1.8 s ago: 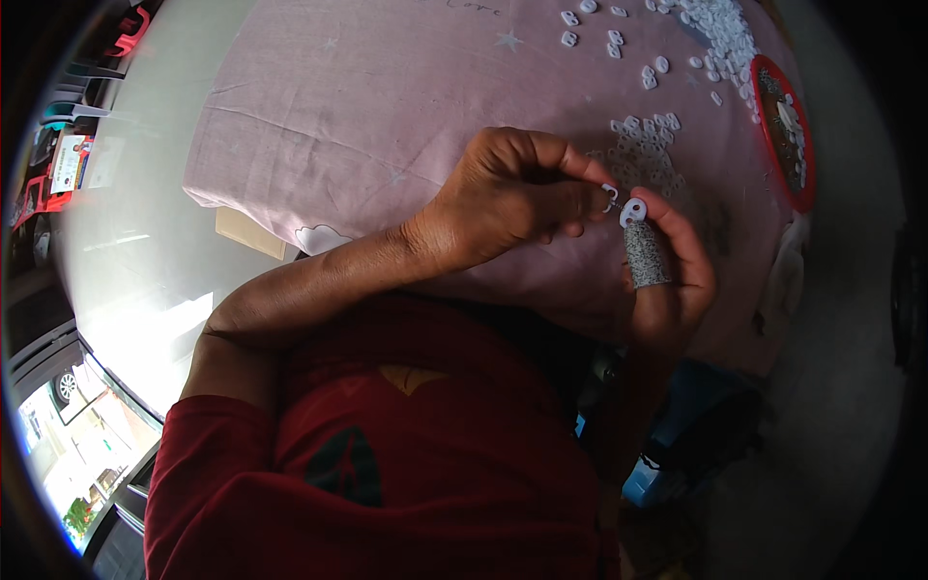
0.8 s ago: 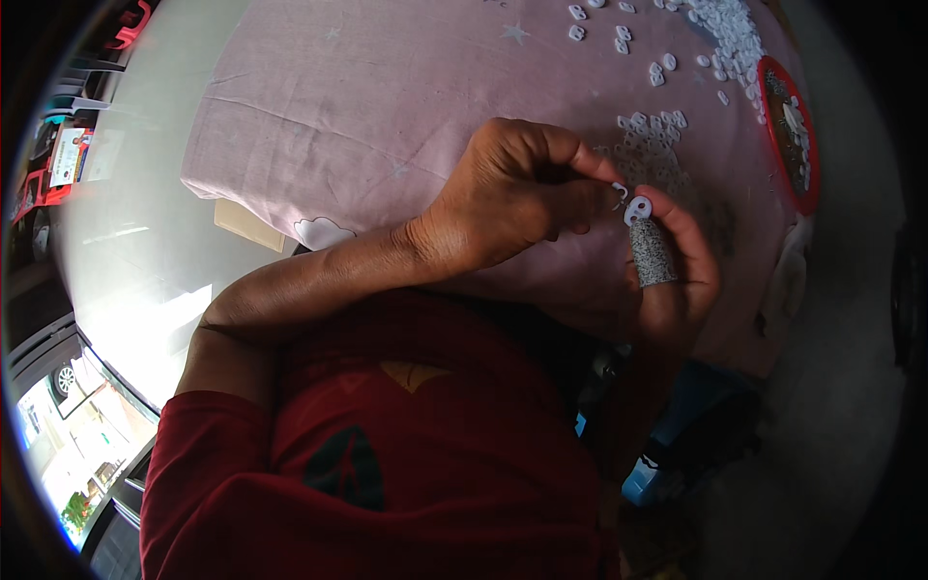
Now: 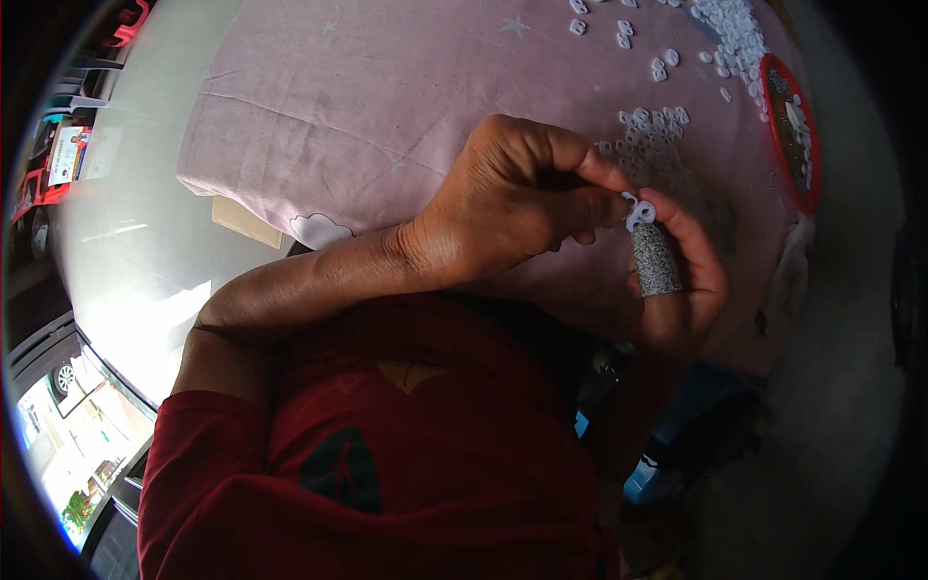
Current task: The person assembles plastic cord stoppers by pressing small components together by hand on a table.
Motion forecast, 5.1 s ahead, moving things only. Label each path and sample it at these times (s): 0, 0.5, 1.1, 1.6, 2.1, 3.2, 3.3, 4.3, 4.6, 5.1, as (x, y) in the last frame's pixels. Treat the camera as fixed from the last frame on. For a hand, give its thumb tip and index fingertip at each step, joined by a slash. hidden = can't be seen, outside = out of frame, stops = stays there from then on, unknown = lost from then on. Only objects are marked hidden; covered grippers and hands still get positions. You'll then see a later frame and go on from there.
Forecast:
white cord stopper housing: (628, 200) (634, 204) (632, 206) (631, 199) (631, 218) (622, 222) (620, 222) (618, 215) (613, 218) (620, 214)
white two-hole stopper insert: (642, 215) (645, 214) (642, 208) (643, 198) (638, 221) (629, 224) (627, 223) (627, 213) (620, 218) (626, 214)
left hand: (611, 210)/(624, 197) (612, 218)/(626, 204) (619, 204)/(624, 197) (623, 191)/(626, 192) (630, 205)/(633, 203) (623, 205)/(620, 210) (622, 205)/(620, 210) (615, 200)/(615, 203) (609, 206)/(613, 205) (605, 214)/(610, 210)
right hand: (650, 253)/(649, 200) (648, 250)/(648, 198) (654, 249)/(651, 186) (624, 226)/(652, 169) (618, 229)/(641, 178) (624, 235)/(640, 184) (625, 236)/(639, 184) (632, 237)/(639, 210) (627, 233)/(638, 217) (627, 237)/(634, 224)

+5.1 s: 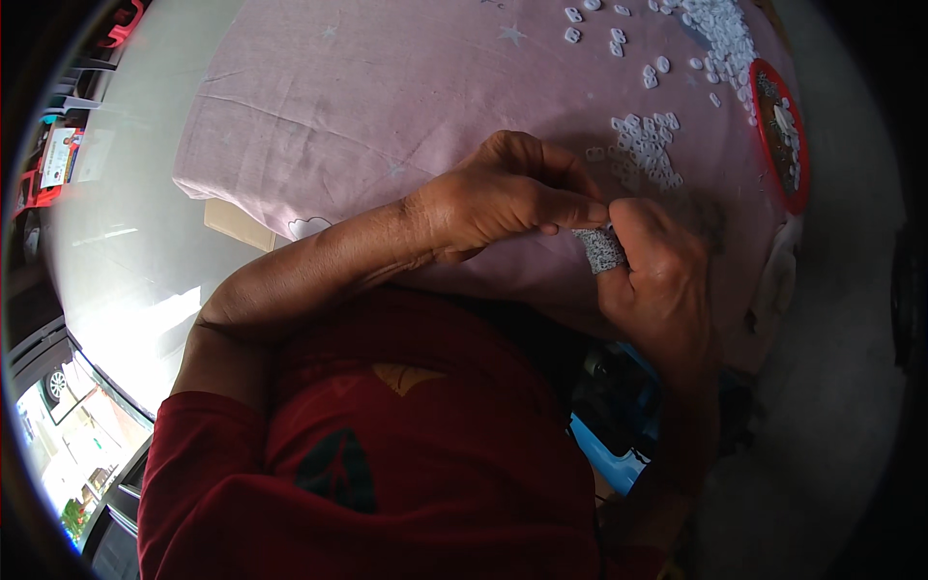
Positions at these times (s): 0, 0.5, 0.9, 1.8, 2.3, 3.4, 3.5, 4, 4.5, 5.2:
white cord stopper housing: (613, 217) (620, 212) (418, 86) (340, 38) (318, 28) stops
white cord stopper housing: (571, 35) (571, 35) (571, 35) (571, 35) (571, 35) hidden hidden hidden (606, 131) (604, 160)
left hand: (598, 217)/(603, 213) (607, 204)/(611, 203) (392, 79)/(413, 91) (307, 32)/(299, 21) (589, 138)/(595, 123) (601, 68)/(607, 61) (588, 77)/(596, 69) (587, 60)/(595, 49) (608, 123)/(604, 125) (598, 155)/(603, 153)
right hand: (619, 239)/(625, 226) (616, 226)/(617, 174) (599, 211)/(596, 184) (611, 218)/(605, 189) (670, 226)/(669, 192) (703, 251)/(711, 216) (709, 258)/(717, 221) (709, 251)/(712, 226) (707, 255)/(712, 221) (713, 255)/(715, 230)

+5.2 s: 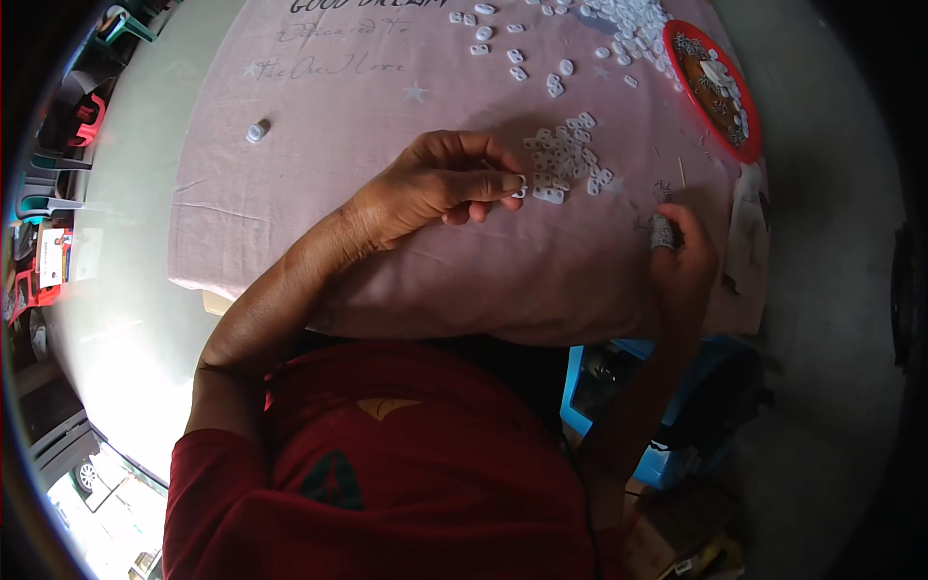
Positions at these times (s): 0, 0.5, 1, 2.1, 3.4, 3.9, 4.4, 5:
white cord stopper housing: (519, 186) (528, 192) (531, 200) (536, 203) (543, 231) (545, 225) (543, 220) (537, 214)
left hand: (511, 183)/(519, 178) (516, 189)/(527, 183) (522, 203)/(530, 199) (529, 204)/(536, 200) (534, 236)/(546, 223) (537, 233)/(547, 220) (539, 229)/(549, 219) (529, 219)/(542, 211)
right hand: (667, 236)/(664, 210) (652, 231)/(647, 200) (647, 252)/(640, 217) (619, 248)/(612, 233) (570, 258)/(564, 231) (557, 255)/(561, 235) (570, 245)/(573, 225) (668, 247)/(664, 211)

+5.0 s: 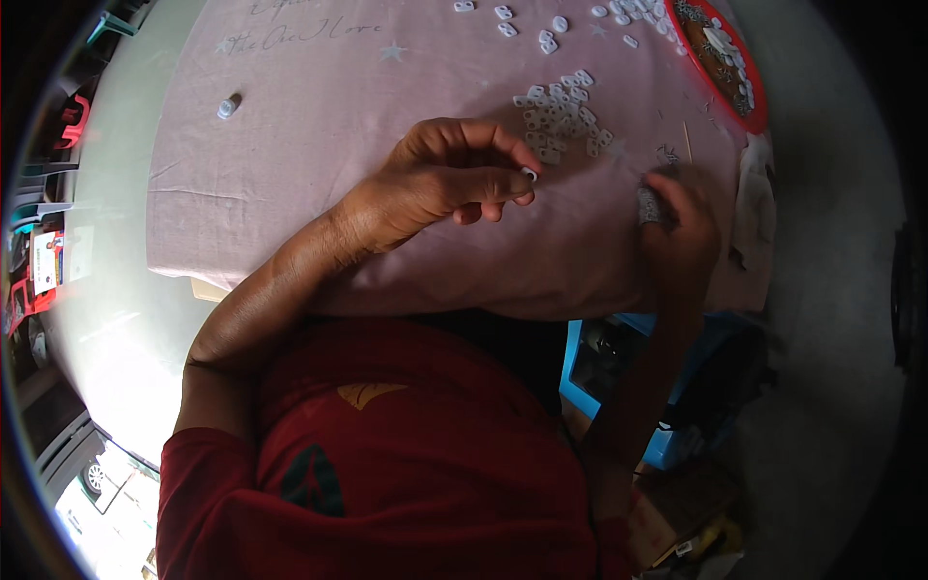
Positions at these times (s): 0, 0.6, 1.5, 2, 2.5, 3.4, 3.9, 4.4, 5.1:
right hand: (672, 216)/(667, 178) (669, 198)/(668, 169) (676, 185)/(673, 161) (685, 187)/(682, 161) (670, 181)/(665, 159) (558, 214)/(557, 187) (560, 210)/(559, 185) (558, 219)/(561, 195) (550, 216)/(552, 196)

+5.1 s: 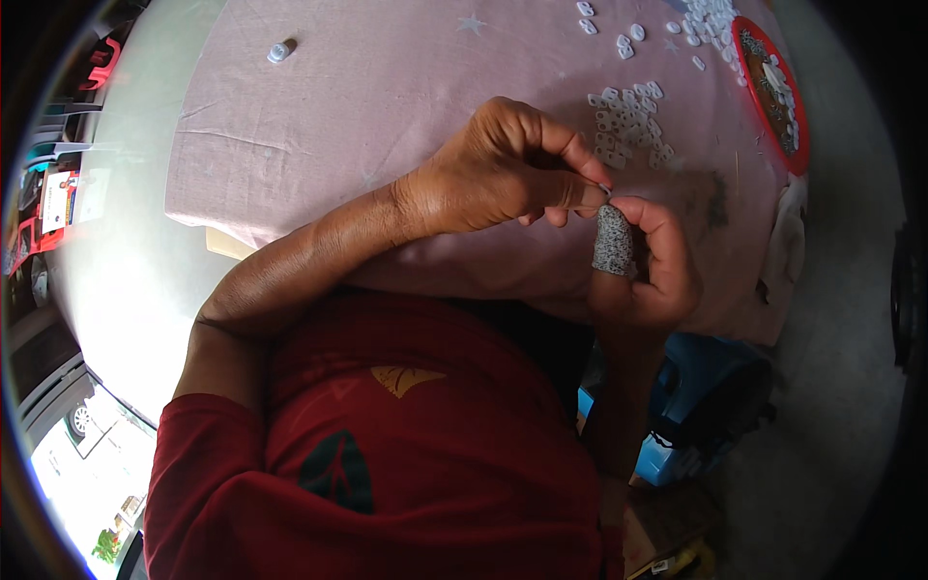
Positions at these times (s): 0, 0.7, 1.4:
white cord stopper housing: (605, 193) (599, 187) (566, 123)
left hand: (598, 196)/(601, 190) (594, 186)/(597, 183) (561, 126)/(569, 122)
right hand: (612, 221)/(618, 201) (612, 216)/(615, 202) (668, 162)/(678, 107)

